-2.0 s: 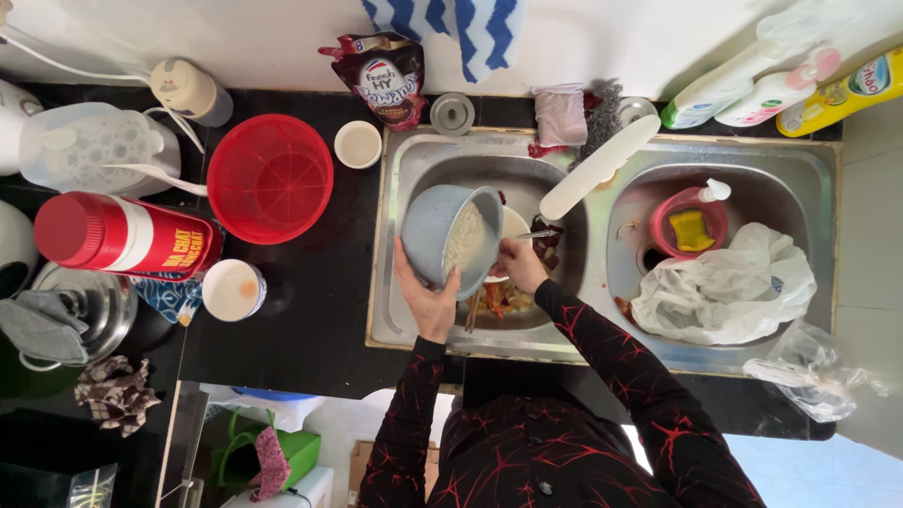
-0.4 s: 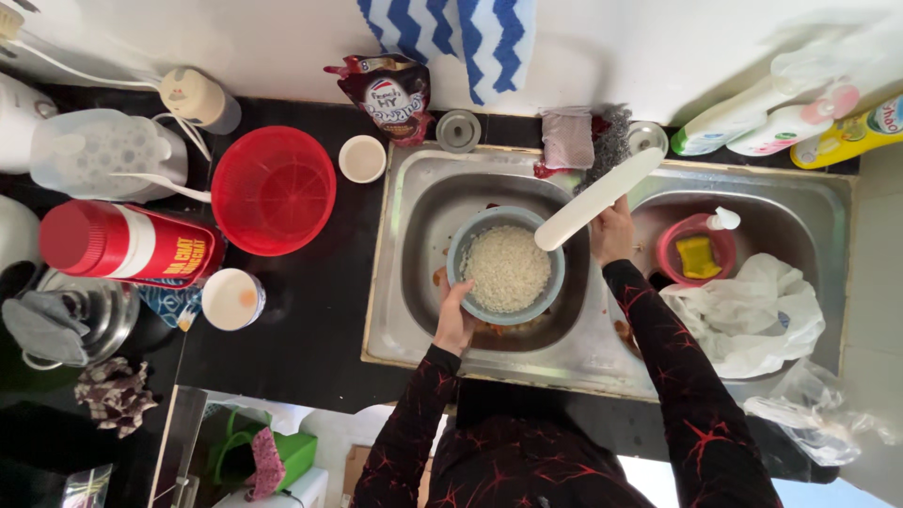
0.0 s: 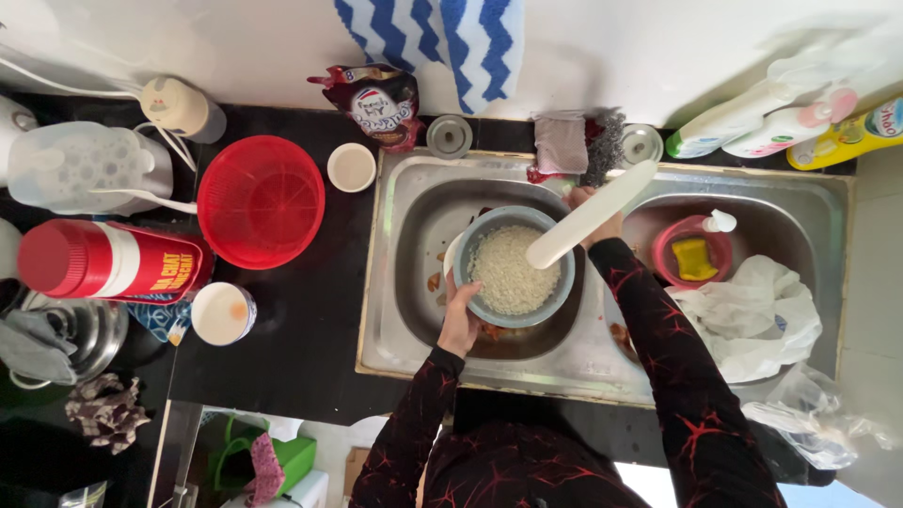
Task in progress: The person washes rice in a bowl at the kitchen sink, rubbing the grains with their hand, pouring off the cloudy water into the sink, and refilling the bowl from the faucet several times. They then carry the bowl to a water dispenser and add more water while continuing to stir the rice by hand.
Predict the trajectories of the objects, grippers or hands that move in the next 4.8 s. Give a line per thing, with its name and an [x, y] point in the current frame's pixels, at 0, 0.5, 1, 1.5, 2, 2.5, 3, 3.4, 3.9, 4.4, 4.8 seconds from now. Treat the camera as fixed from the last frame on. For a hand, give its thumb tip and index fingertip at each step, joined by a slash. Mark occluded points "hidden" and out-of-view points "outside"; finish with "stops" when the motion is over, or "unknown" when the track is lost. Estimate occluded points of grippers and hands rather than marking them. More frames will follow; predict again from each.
blue-grey bowl of rice: [514, 267] [521, 278] [516, 280] [518, 284] [519, 284] [517, 285] [514, 283] [513, 286] [513, 289] [516, 284] [513, 281]
left hand: [474, 285]/[464, 258] [479, 294]/[470, 274] [477, 296]/[473, 275] [478, 300]/[469, 277] [481, 301]/[468, 275] [481, 300]/[466, 273] [482, 302]/[459, 273] [487, 306]/[458, 272] [486, 309]/[458, 273] [483, 304]/[464, 275] [479, 301]/[462, 275]
right hand: [562, 200]/[570, 199] [559, 192]/[565, 201] [561, 193]/[564, 200] [564, 198]/[566, 203] [564, 197]/[566, 204] [564, 197]/[566, 204] [563, 196]/[565, 204] [563, 195]/[563, 202] [557, 196]/[560, 189] [561, 202]/[567, 184] [584, 214]/[577, 187]

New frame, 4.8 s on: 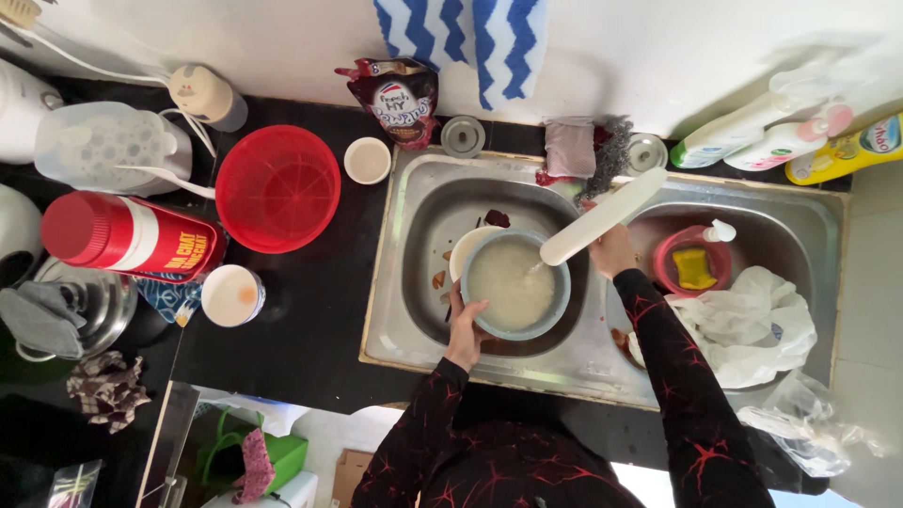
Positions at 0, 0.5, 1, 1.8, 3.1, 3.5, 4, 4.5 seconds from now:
blue-grey bowl of rice: [515, 285] [516, 288] [528, 304] [527, 313] stops
left hand: [481, 303]/[465, 277] [485, 308]/[466, 280] [495, 323]/[479, 295] [494, 332]/[480, 304] stops
right hand: [587, 223]/[581, 196] [534, 294]/[532, 279] [510, 346]/[488, 323] [501, 329]/[497, 316] [500, 330]/[491, 311] [511, 332]/[508, 327] [520, 328]/[498, 291] [512, 346]/[494, 331]

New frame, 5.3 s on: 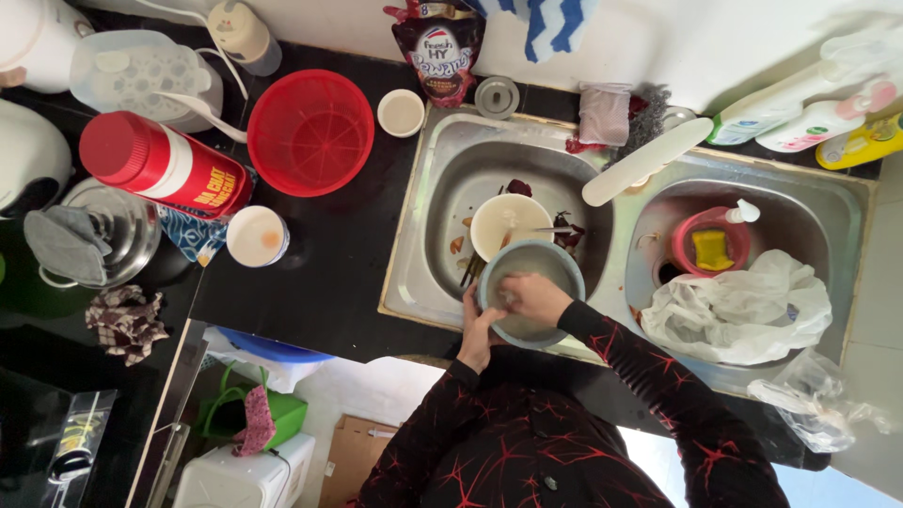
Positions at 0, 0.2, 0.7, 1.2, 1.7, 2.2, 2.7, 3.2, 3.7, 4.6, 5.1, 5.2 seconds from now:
blue-grey bowl of rice: [532, 294] [532, 289] [533, 285] [533, 287] [536, 287] [530, 284] [519, 273] [499, 259] [488, 253] [482, 248] stops
left hand: [499, 311]/[481, 282] [498, 308]/[482, 278] [499, 305]/[483, 273] [499, 305]/[482, 273] [502, 306]/[484, 271] [496, 302]/[478, 267] [488, 296]/[466, 258] [474, 286]/[442, 249] [469, 281]/[430, 242] [467, 277]/[425, 237] stops
right hand: [507, 313]/[502, 293] [517, 325]/[498, 306] [536, 289]/[531, 268] [528, 314]/[504, 272] [516, 321]/[498, 288] [534, 302]/[516, 273] [525, 284]/[525, 275] [560, 264]/[550, 258] [540, 271]/[533, 267] [541, 264]/[533, 257] stops

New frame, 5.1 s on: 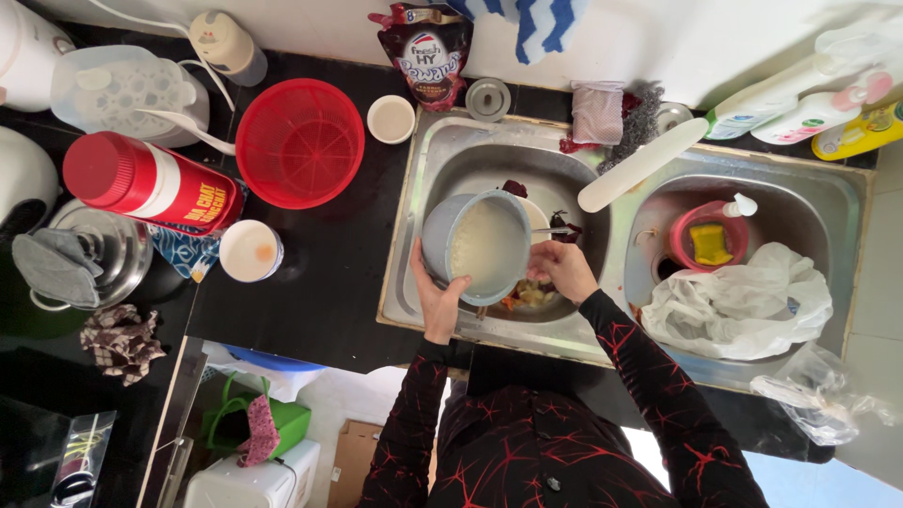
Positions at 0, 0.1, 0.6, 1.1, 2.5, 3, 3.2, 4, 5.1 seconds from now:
left hand: [465, 278]/[419, 238] [466, 278]/[420, 238] [468, 278]/[420, 232] [469, 280]/[420, 231] [474, 283]/[425, 228] [474, 283]/[424, 227] [473, 283]/[425, 225] stops

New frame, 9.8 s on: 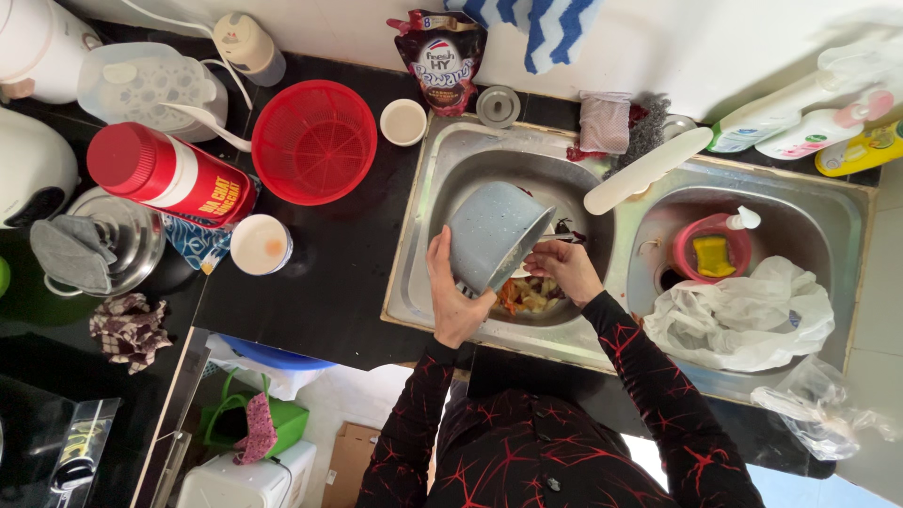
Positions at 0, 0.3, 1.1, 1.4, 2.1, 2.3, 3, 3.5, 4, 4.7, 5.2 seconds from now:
blue-grey bowl of rice: [498, 236] [498, 235] [487, 268] [459, 272] [443, 202] [448, 169] [486, 103] [487, 105] [429, 145] [540, 370] outside
blue and white zigzag towel: [533, 23] [533, 23] [533, 23] [533, 23] [533, 23] [533, 23] outside outside outside stops
left hand: [491, 286]/[445, 226] [491, 287]/[446, 226] [448, 302]/[473, 291] [438, 309]/[426, 279] [417, 240]/[441, 230] [414, 209]/[440, 197] [448, 150]/[470, 137] [442, 148]/[466, 131] [401, 192]/[400, 157] [491, 341]/[507, 310] [593, 477]/[619, 434]
right hand: [541, 258]/[530, 249] [542, 259]/[530, 250] [556, 257]/[546, 250] [557, 279]/[554, 265] [531, 153]/[548, 133] [560, 63]/[627, 53] [564, 122]/[563, 106] [565, 103]/[542, 82] [535, 159]/[550, 133] [587, 409]/[611, 389] outside

